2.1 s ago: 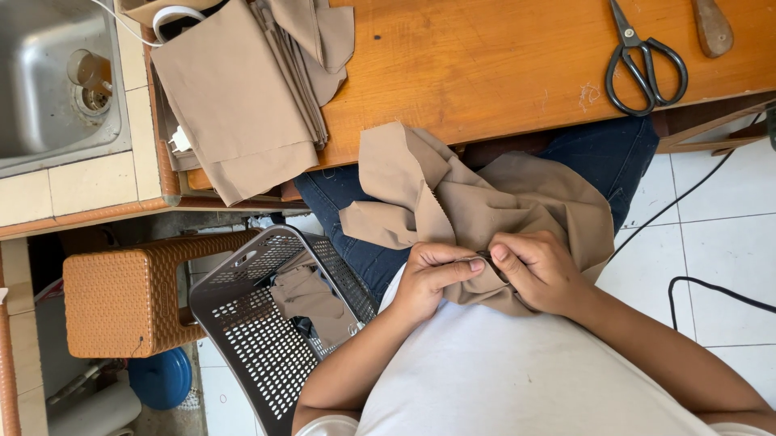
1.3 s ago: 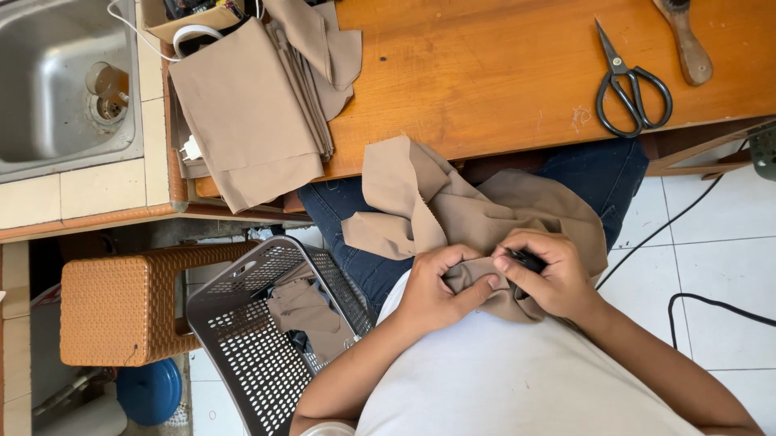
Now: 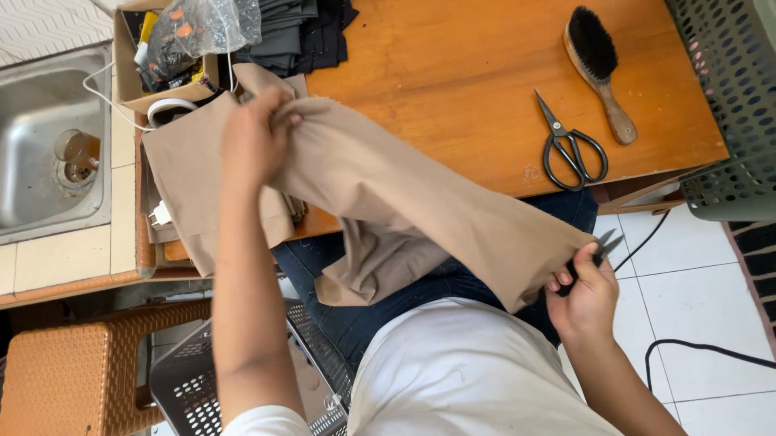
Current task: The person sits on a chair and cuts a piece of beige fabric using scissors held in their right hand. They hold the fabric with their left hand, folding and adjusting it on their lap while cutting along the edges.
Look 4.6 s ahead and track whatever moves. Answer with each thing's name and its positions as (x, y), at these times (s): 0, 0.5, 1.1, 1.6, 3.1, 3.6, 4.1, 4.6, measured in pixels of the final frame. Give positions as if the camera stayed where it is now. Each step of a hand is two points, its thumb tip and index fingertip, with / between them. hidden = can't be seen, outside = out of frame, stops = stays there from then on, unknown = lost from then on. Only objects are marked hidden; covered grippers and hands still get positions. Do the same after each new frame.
large beige fabric piece: (412, 200) (432, 121) (415, 135) (353, 113) (342, 129) (352, 143) stops
small black thread snips: (590, 257) (516, 219) (535, 208) (489, 224) (523, 242) stops
left hand: (298, 118)/(293, 106) outside (314, 171)/(320, 156) (245, 72)/(235, 17) (520, 206)/(518, 219) (526, 216)/(515, 226) stops
right hand: (590, 240)/(583, 250) (493, 211)/(499, 227) (515, 204)/(520, 211) (465, 226)/(473, 225) (532, 228)/(513, 244) stops

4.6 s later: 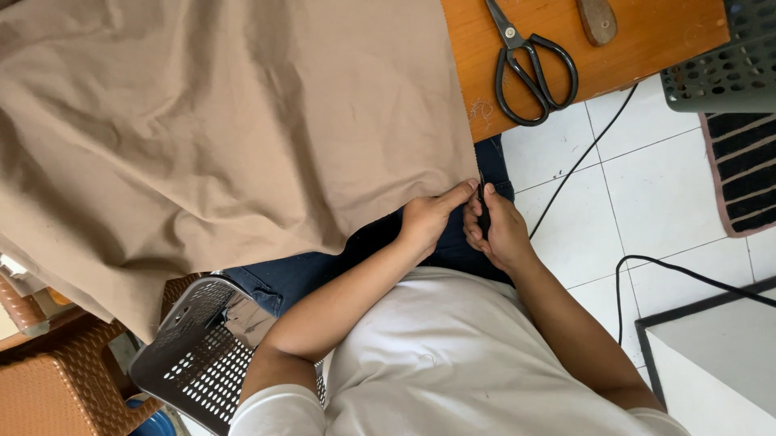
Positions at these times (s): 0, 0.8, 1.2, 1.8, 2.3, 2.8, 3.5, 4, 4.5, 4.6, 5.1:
left hand: (481, 181)/(466, 187) (484, 183)/(462, 186) (480, 185)/(459, 184) (485, 187)/(461, 187) (484, 190)/(462, 188) (478, 185)/(465, 192) (479, 191)/(461, 183) (481, 195)/(463, 189) (488, 196)/(466, 192) stops

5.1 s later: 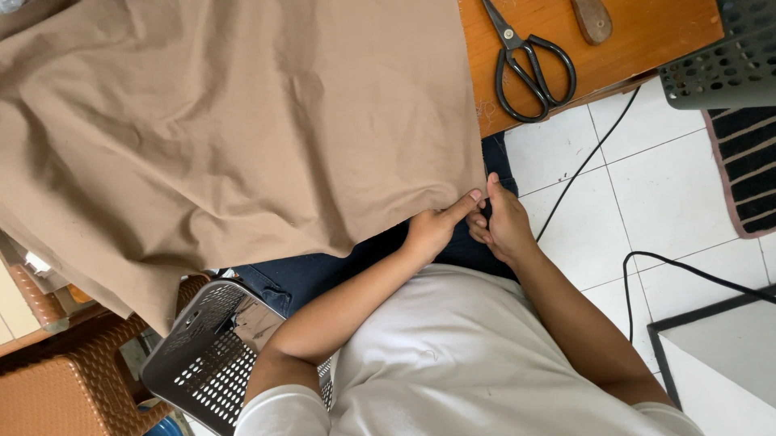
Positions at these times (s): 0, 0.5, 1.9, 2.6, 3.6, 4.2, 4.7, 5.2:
left hand: (491, 190)/(469, 187) (491, 194)/(470, 187) (484, 203)/(466, 192) (484, 202)/(467, 191) (491, 201)/(471, 195) (480, 207)/(464, 193) (479, 209)/(464, 197) (485, 205)/(467, 199)
right hand: (494, 173)/(482, 205) (494, 171)/(482, 203) (495, 169)/(472, 193) (492, 173)/(467, 197) (491, 167)/(465, 190) stops

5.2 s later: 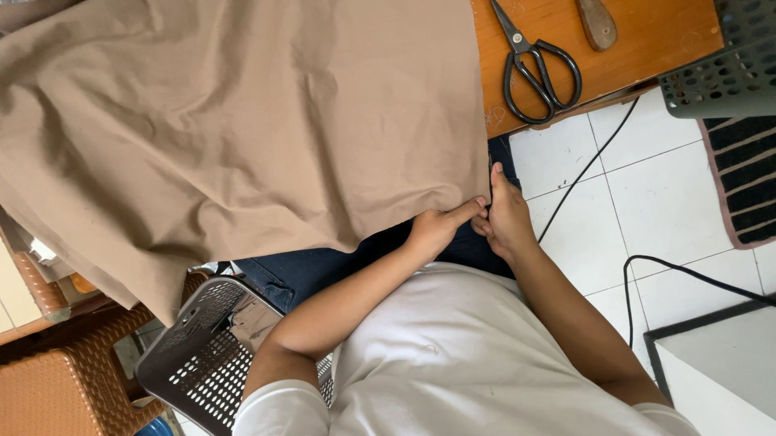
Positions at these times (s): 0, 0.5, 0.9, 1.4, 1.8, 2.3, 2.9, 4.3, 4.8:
small black thread snips: (491, 188) (490, 190) (491, 189) (503, 206) (497, 213) (499, 209) (498, 209) (513, 189) (510, 189)
right hand: (495, 163)/(470, 186) (496, 163)/(471, 188) (495, 162)/(470, 185) (519, 185)/(491, 213) (511, 190)/(486, 219) (514, 186)/(491, 216) (514, 187)/(491, 217) (490, 190)/(489, 190) (488, 192)/(488, 191)

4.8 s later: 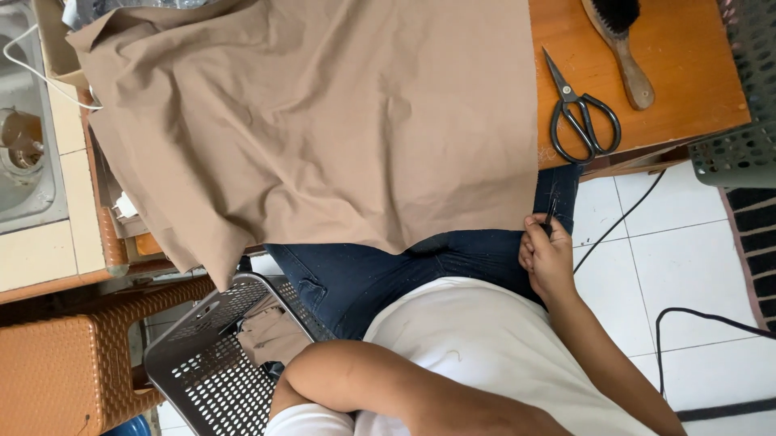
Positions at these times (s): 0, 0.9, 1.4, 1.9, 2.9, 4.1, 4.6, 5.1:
large beige fabric piece: (324, 121) (315, 108) (302, 106) (295, 103) (316, 93) (315, 111) (310, 116) (314, 118)
small black thread snips: (549, 219) (547, 203) (506, 214) (498, 224) (510, 231) (501, 230) (509, 237) (514, 238)
left hand: outside (286, 150)/(264, 121) (246, 139)/(202, 105) (251, 140)/(205, 105) (258, 132)/(212, 95) (251, 137)/(212, 106) stops
right hand: (528, 219)/(529, 219) (525, 205)/(524, 201) (490, 223)/(490, 222) (477, 228)/(478, 225) (488, 230)/(492, 230) (479, 230)/(481, 228) (488, 235)/(491, 229) (492, 237)/(495, 232)

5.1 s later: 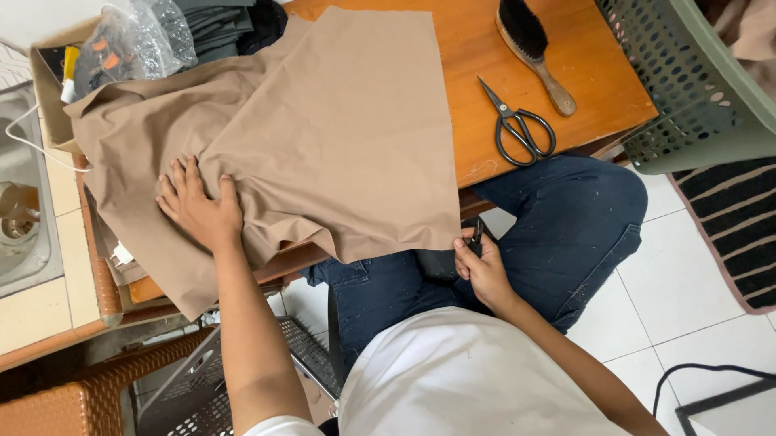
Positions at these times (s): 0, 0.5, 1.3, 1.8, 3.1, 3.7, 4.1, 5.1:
large beige fabric piece: (284, 153) (283, 154) (281, 150) (279, 146) (267, 105) (277, 111) (275, 128) (280, 144)
small black thread snips: (477, 237) (471, 239) (468, 239) (456, 207) (440, 125) (463, 132) (486, 187) (488, 223)
left hand: (229, 180)/(193, 158) (228, 179)/(193, 159) (219, 179)/(190, 157) (221, 180)/(190, 158) (292, 97)/(272, 61) (303, 113)/(288, 86) (437, 224)/(442, 232) (460, 194)/(451, 194)
right hand: (457, 239)/(459, 234) (453, 241)/(456, 237) (454, 240)/(454, 239) (440, 221)/(442, 215) (447, 132)/(439, 116) (450, 126)/(454, 124) (468, 186)/(467, 190) (472, 227)/(474, 227)

